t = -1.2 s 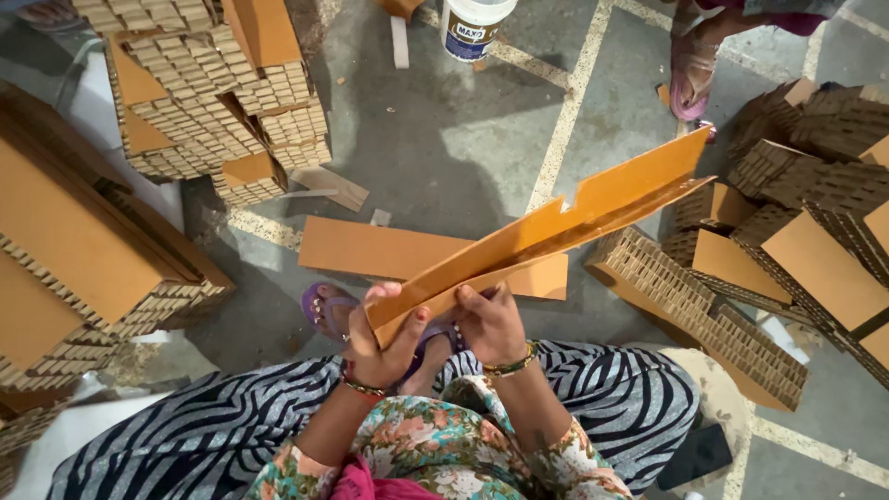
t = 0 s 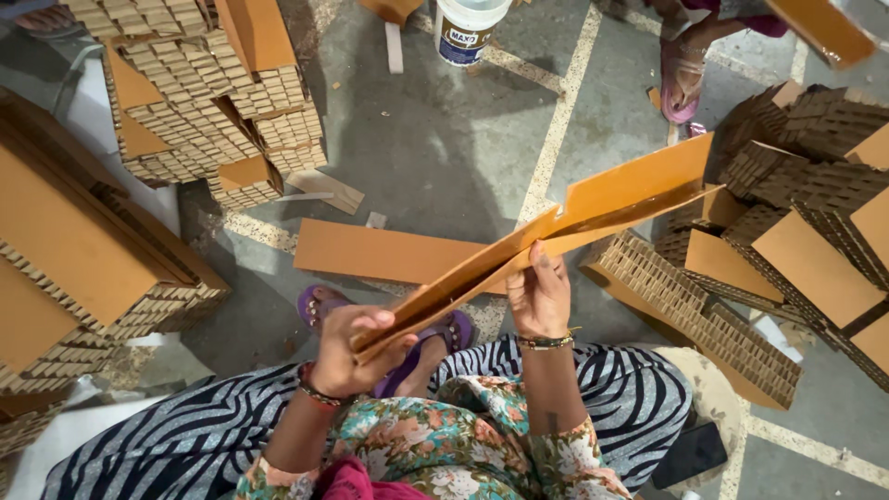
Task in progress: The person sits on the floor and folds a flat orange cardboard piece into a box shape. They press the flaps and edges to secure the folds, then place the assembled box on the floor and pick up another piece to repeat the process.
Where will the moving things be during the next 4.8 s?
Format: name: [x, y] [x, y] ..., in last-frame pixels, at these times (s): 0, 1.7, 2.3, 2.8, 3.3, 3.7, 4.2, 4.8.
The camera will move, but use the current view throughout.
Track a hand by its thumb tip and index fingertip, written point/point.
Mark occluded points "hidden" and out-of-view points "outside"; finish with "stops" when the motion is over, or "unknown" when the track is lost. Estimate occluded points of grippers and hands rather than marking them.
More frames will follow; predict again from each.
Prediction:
notched orange cardboard cover: [539, 242] [400, 239] [282, 275] [243, 301] [317, 256] [402, 307] [416, 296] [420, 294]
left hand: [403, 344]/[391, 314] [224, 286]/[153, 221] [401, 288]/[391, 271] [404, 291]/[391, 270] [242, 262]/[250, 219] [280, 268]/[289, 259] [325, 263]/[326, 264] [357, 301]/[351, 301]
right hand: [541, 249]/[535, 240] [585, 232]/[579, 217] [479, 262]/[474, 254] [441, 282]/[427, 274] [493, 276]/[487, 279] [506, 322]/[502, 334] [505, 309]/[508, 327] [503, 302]/[501, 314]

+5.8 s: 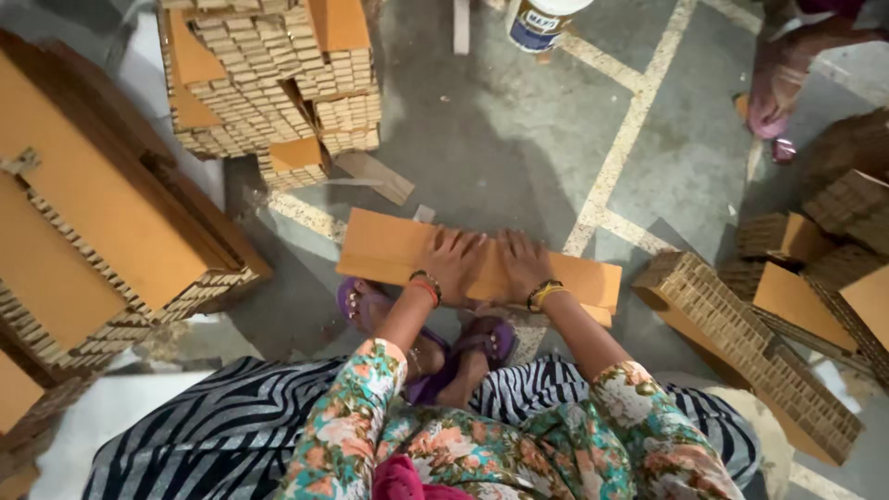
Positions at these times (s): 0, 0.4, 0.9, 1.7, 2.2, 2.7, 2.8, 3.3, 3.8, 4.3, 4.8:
orange-faced honeycomb cardboard strip: [481, 260] [470, 217] [488, 239] [494, 294] [512, 189] [511, 320] [512, 328] [506, 304] [506, 289] [493, 275] [480, 271]
left hand: [478, 309]/[483, 237] [469, 311]/[475, 251] [479, 288]/[482, 236] [400, 298]/[404, 231] [406, 284]/[407, 225] [400, 293]/[392, 227] [394, 289]/[366, 229] [344, 249]/[331, 246] [340, 257]/[331, 256] [336, 274]/[328, 270] [338, 274]/[328, 270]
right hand: [495, 304]/[505, 235] [464, 314]/[490, 244] [477, 298]/[496, 242] [527, 326]/[552, 265] [533, 308]/[553, 254] [581, 272]/[605, 252] [609, 261]/[633, 257] [616, 250]/[614, 258] [622, 257]/[621, 268] [626, 267]/[615, 281] [626, 264]/[615, 281]

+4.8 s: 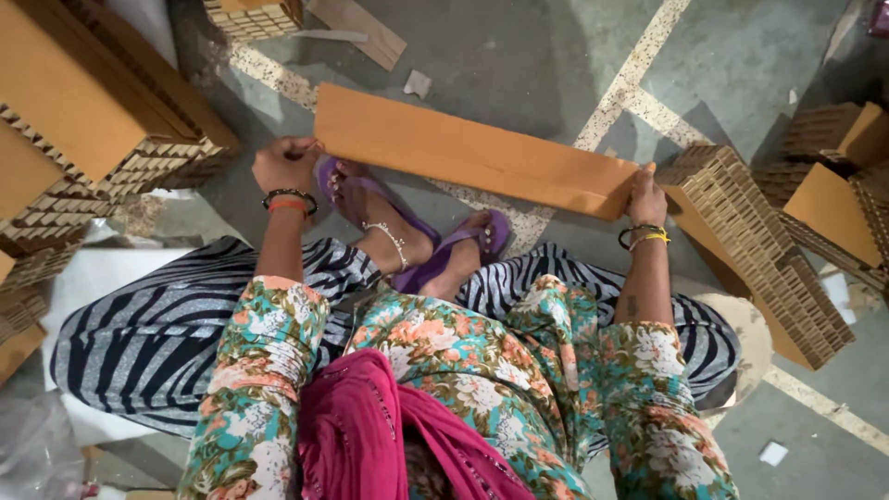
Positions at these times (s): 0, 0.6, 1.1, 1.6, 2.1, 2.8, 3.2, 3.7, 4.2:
notched orange cardboard cover: [469, 175] [459, 173] [459, 159] [458, 150] [479, 172] [464, 167] [467, 178] [458, 162] [460, 167]
orange-faced honeycomb cardboard strip: [476, 146] [466, 146] [464, 133] [462, 128] [486, 148] [470, 144] [474, 155] [463, 141] [466, 143]
left hand: [318, 146]/[307, 140] [321, 142]/[299, 122] [447, 168]/[440, 96] [450, 167]/[451, 99] [463, 191]/[467, 116] [447, 171]/[454, 110] [407, 182]/[414, 106] [369, 169]/[375, 100] [374, 170]/[377, 96]
right hand: [651, 157]/[632, 177] [648, 166]/[631, 166] [567, 158]/[585, 135] [565, 149]/[581, 134] [504, 154]/[526, 133] [459, 119]/[474, 116] [510, 206]/[531, 141] [533, 209]/[548, 146] [536, 207]/[551, 140]

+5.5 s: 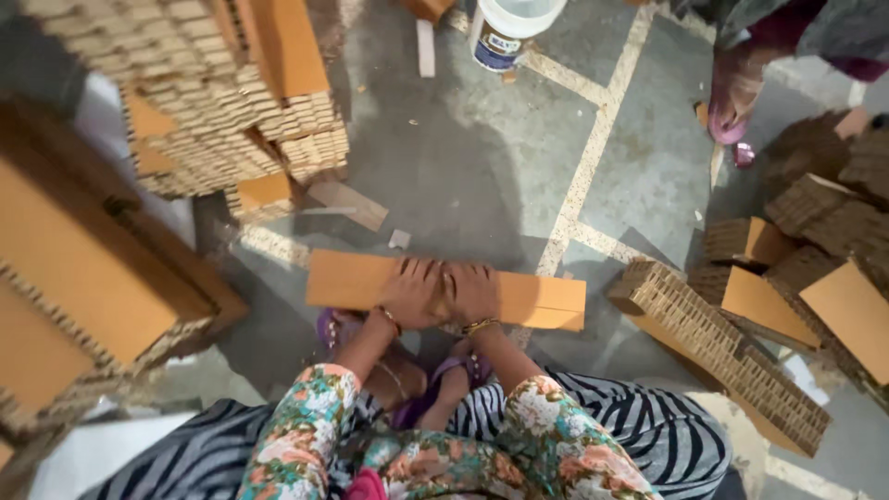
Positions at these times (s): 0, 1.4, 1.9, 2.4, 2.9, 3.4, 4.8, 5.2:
notched orange cardboard cover: [444, 306] [435, 308] [438, 314] [440, 304] [436, 321] [429, 290] [430, 301] [435, 313]
orange-faced honeycomb cardboard strip: [446, 283] [438, 286] [440, 291] [441, 283] [439, 298] [431, 270] [431, 280] [437, 291]
left hand: [443, 313]/[436, 263] [352, 258]/[344, 256] [442, 273]/[435, 267] [444, 265]/[439, 260] [355, 268]/[332, 258] [304, 239]/[308, 242] [426, 264]/[415, 266] [433, 275]/[424, 272]
right hand: [446, 279]/[448, 268] [525, 298]/[531, 283] [440, 276]/[444, 261] [442, 270]/[447, 254] [527, 299]/[547, 288] [576, 271]/[568, 272] [424, 263]/[438, 244] [429, 270]/[437, 256]

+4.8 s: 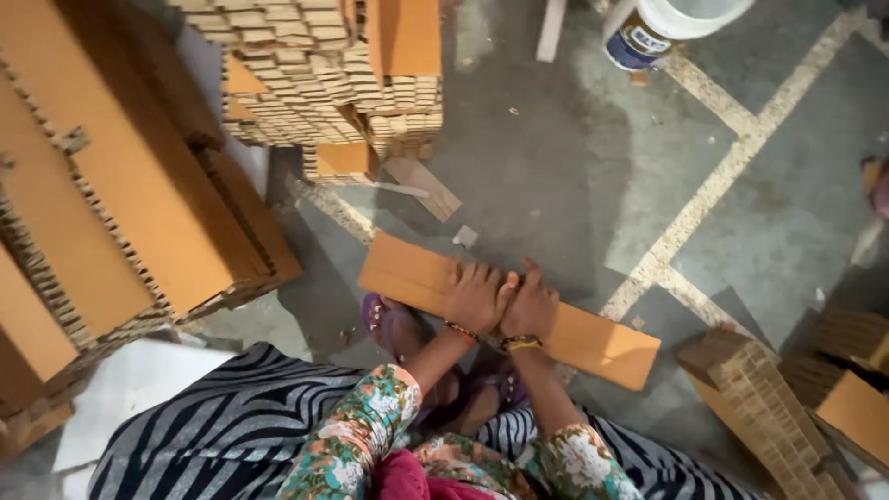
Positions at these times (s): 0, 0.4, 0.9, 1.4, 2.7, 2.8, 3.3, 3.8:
notched orange cardboard cover: [504, 324] [506, 336] [501, 333] [509, 319] [524, 301] [524, 304] [531, 304] [533, 300]
orange-faced honeycomb cardboard strip: [511, 301] [515, 315] [508, 312] [517, 297] [513, 328] [513, 332] [520, 329] [521, 327]
left hand: [513, 285]/[497, 280] [516, 300]/[507, 290] [370, 241]/[357, 236] [368, 223]/[372, 223] [409, 218]/[405, 226] [407, 226]/[403, 234] [464, 245]/[454, 239] [529, 276]/[521, 269]
right hand: [509, 281]/[528, 261] [512, 288]/[524, 273] [660, 345]/[661, 350] [682, 346]/[666, 341] [690, 342]/[682, 353] [690, 341]/[682, 353] [595, 312]/[603, 308] [532, 278]/[538, 276]

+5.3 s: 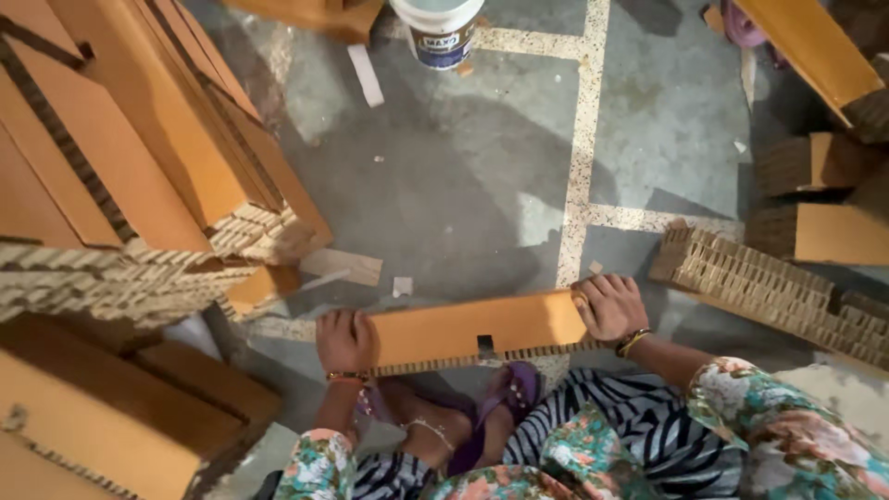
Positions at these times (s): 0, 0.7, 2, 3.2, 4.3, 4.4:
notched orange cardboard cover: [475, 328] [479, 325] [496, 313] stops
orange-faced honeycomb cardboard strip: [478, 358] [480, 353] [498, 346] stops
left hand: [360, 315]/[356, 313] [469, 312]/[457, 300] [433, 295]/[422, 290] [424, 299]/[411, 291] [485, 284]/[477, 285] [484, 287]/[474, 285]
right hand: [579, 302]/[582, 291] [518, 320]/[529, 299] [525, 314]/[523, 286] [584, 309]/[590, 282] [489, 290]/[494, 286] [488, 296]/[493, 286]

